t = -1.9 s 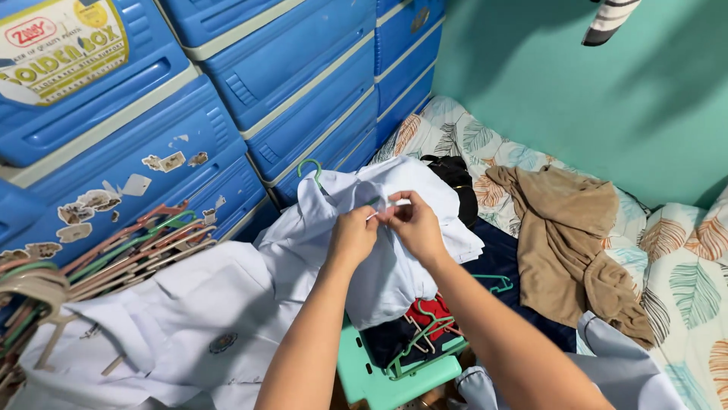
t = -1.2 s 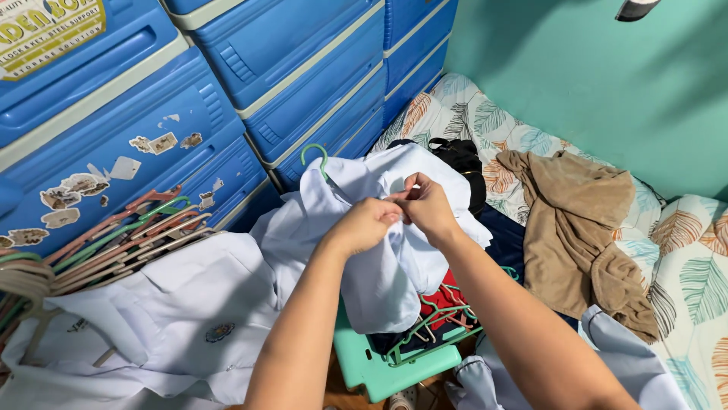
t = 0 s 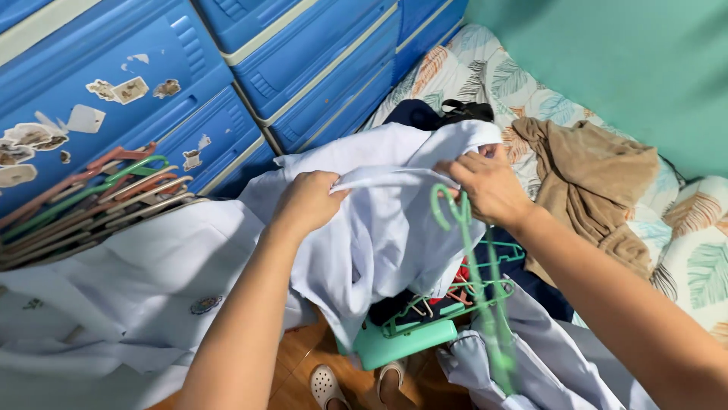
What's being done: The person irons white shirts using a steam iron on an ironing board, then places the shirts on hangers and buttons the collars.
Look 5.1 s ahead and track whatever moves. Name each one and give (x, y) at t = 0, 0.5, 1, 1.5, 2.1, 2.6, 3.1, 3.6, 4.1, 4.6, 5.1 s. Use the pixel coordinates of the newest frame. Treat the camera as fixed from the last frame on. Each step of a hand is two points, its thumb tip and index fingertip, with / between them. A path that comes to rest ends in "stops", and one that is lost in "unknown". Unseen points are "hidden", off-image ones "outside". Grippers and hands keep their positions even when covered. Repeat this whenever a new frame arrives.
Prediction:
white collared shirt: (370, 233) (279, 192) (354, 271) (388, 280) outside outside outside outside outside outside outside
green plastic hanger: (483, 285) (568, 234) (424, 285) (446, 309) stops
left hand: (347, 200)/(339, 195) (156, 77)/(194, 73) (362, 210)/(375, 195) (500, 241)/(492, 215) (715, 355)/(697, 354) outside outside outside outside outside outside
right hand: (439, 189)/(434, 165) (554, 250)/(553, 249) (424, 309)/(418, 311) (429, 272)/(440, 241) outside outside outside outside outside outside outside

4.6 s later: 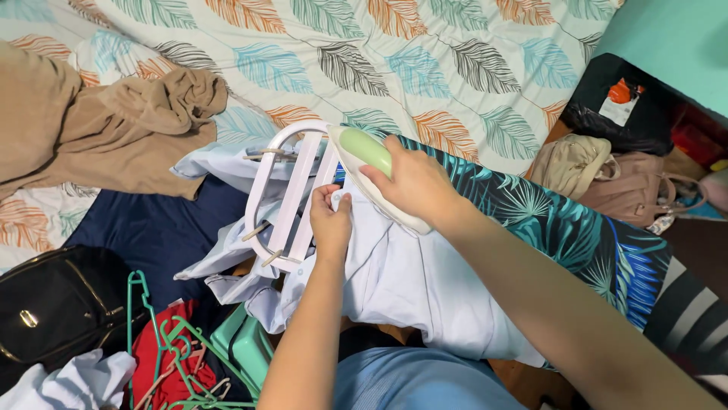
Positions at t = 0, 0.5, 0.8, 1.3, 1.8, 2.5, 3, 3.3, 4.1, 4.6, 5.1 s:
white collared shirt: (421, 279) (430, 263) (441, 299) (422, 317) (425, 258) (430, 253) (428, 260) (414, 253) (396, 252) (413, 255) (419, 251)
white and green iron: (375, 173) (560, 260) (639, 305) (639, 305) (580, 233) (522, 237) (419, 197) (377, 166) (457, 234) (486, 273) (523, 312)
left hand: (348, 196)/(337, 188) (348, 204)/(354, 191) (402, 276)/(445, 257) (280, 276)/(301, 209) (334, 193)/(345, 169) (358, 195)/(338, 160) (350, 190)/(325, 172) (348, 188)/(336, 184) (340, 196)/(323, 188) (373, 165)/(366, 168) (370, 159)/(358, 162)
right hand: (370, 175)/(393, 154) (558, 265)/(578, 248) (492, 276)/(511, 219) (587, 402)/(557, 359) (590, 230)/(600, 206) (505, 254)/(526, 231) (398, 209)/(417, 182) (378, 178)/(397, 155) (454, 240)/(467, 217) (476, 267)/(498, 251) (517, 317)/(533, 294)

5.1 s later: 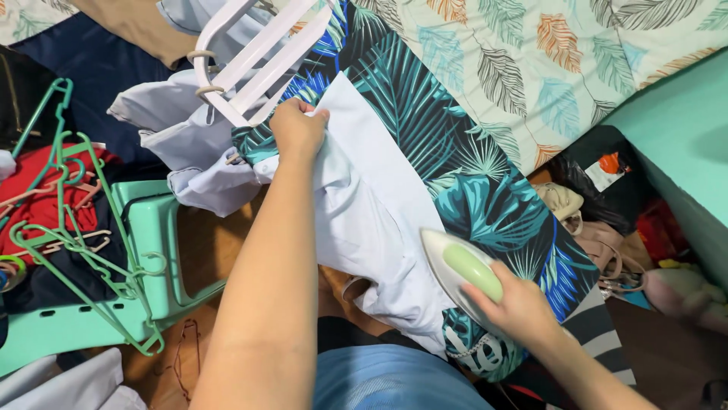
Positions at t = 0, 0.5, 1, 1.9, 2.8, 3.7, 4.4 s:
white collared shirt: (370, 216) (376, 215) (356, 201) (372, 210) (480, 147) (325, 213) (324, 210)
white and green iron: (466, 276) (391, 170) (385, 147) (551, 229) (555, 237) (503, 252) (377, 104)
left hand: (325, 113)/(311, 115) (315, 110)/(304, 110) (305, 115)/(285, 108) (370, 157)/(381, 151) (311, 69)/(336, 51) (300, 77)/(288, 73) (314, 87)/(304, 80)
right hand: (460, 280)/(476, 260) (391, 180)/(409, 158) (373, 146)/(394, 136) (489, 196)/(514, 158) (693, 51)/(703, 63) (512, 260)/(538, 253) (369, 117)/(399, 103)

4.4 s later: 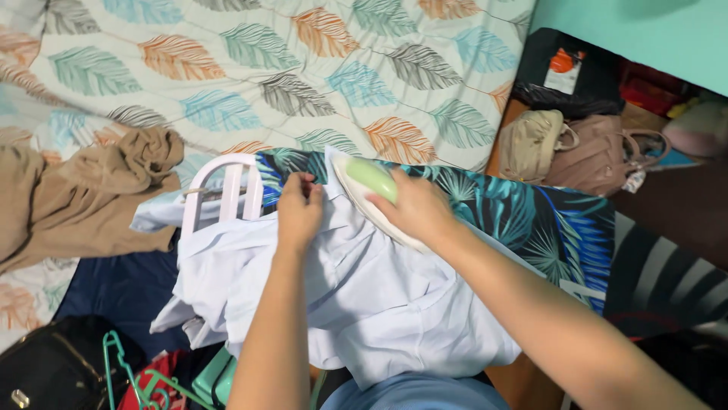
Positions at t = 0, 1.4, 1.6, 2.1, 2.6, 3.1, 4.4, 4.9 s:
white collared shirt: (358, 290) (366, 275) (358, 272) (408, 316) (446, 227) (614, 3) (419, 234) (418, 236)
white and green iron: (375, 194) (403, 199) (433, 228) (521, 258) (623, 292) stops
left hand: (321, 186)/(312, 182) (328, 175)/(315, 170) (322, 172)/(311, 165) (452, 189)/(446, 164) (277, 140)/(257, 138) (236, 55)/(249, 26) (274, 192)/(264, 192) (282, 242)/(282, 224)
right hand: (374, 201)/(397, 178) (404, 209)/(424, 191) (433, 234)/(449, 213) (468, 231)/(495, 155) (649, 12)/outside outside (493, 269)/(501, 239) (519, 324)/(520, 307)

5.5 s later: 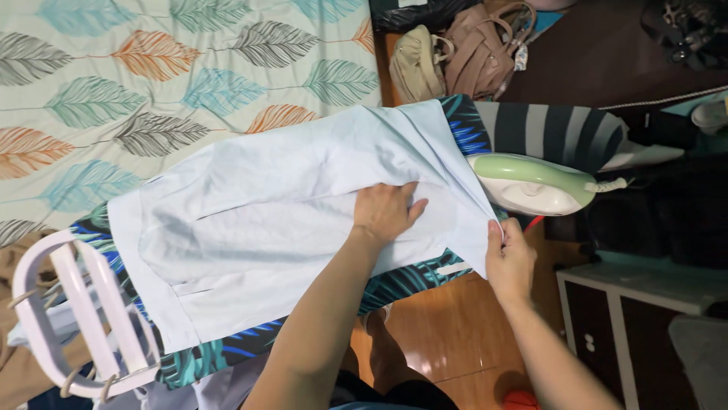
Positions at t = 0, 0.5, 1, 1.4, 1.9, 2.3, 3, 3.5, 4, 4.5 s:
white collared shirt: (307, 222) (313, 214) (211, 350) stops
white and green iron: (532, 186) (509, 174) (387, 297) (329, 276) (349, 363) (337, 349) (300, 333) (297, 305) (296, 275) (296, 283)
left hand: (421, 205)/(413, 189) (422, 228)/(423, 195) (332, 265)/(319, 232) (315, 312)/(296, 278) (299, 359)/(276, 325) (293, 364)/(268, 330) (286, 368)/(260, 337) (282, 371)/(258, 337) (279, 365)/(259, 327) (282, 351)/(262, 308)
right hand: (489, 227)/(494, 237) (528, 176)/(543, 157) (400, 296)/(409, 291) (355, 264)/(371, 260) (375, 346)/(388, 341) (362, 329)/(376, 324) (321, 310)/(340, 297) (313, 285)/(336, 274) (316, 258)/(337, 259) (327, 259)/(348, 261)

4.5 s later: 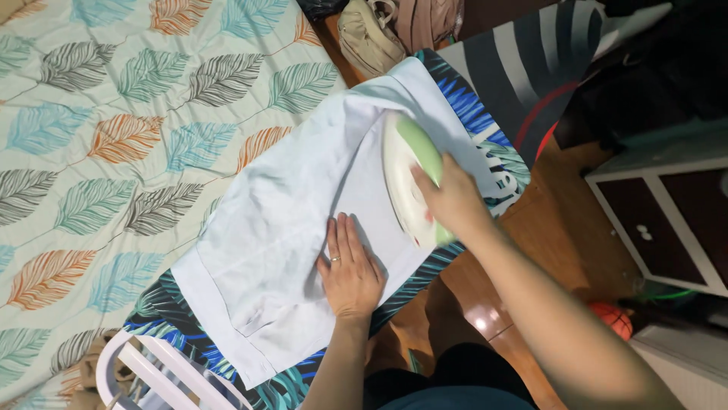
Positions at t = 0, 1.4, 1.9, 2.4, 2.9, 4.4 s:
white collared shirt: (324, 211) (341, 104) (406, 82) (421, 80) (430, 61) (434, 40)
white and green iron: (414, 180) (393, 119) (594, 156) (636, 127) (609, 114) (602, 37)
left hand: (367, 256)/(348, 218) (355, 161)/(340, 115) (296, 118)/(275, 104) (358, 106)/(357, 103) (360, 95)/(356, 92) (487, 53)/outside
right hand: (415, 169)/(431, 172) (386, 127)/(415, 103) (617, 171)/(618, 142) (652, 142)/(658, 117) (619, 119)/(620, 102) (594, 24)/(613, 16)

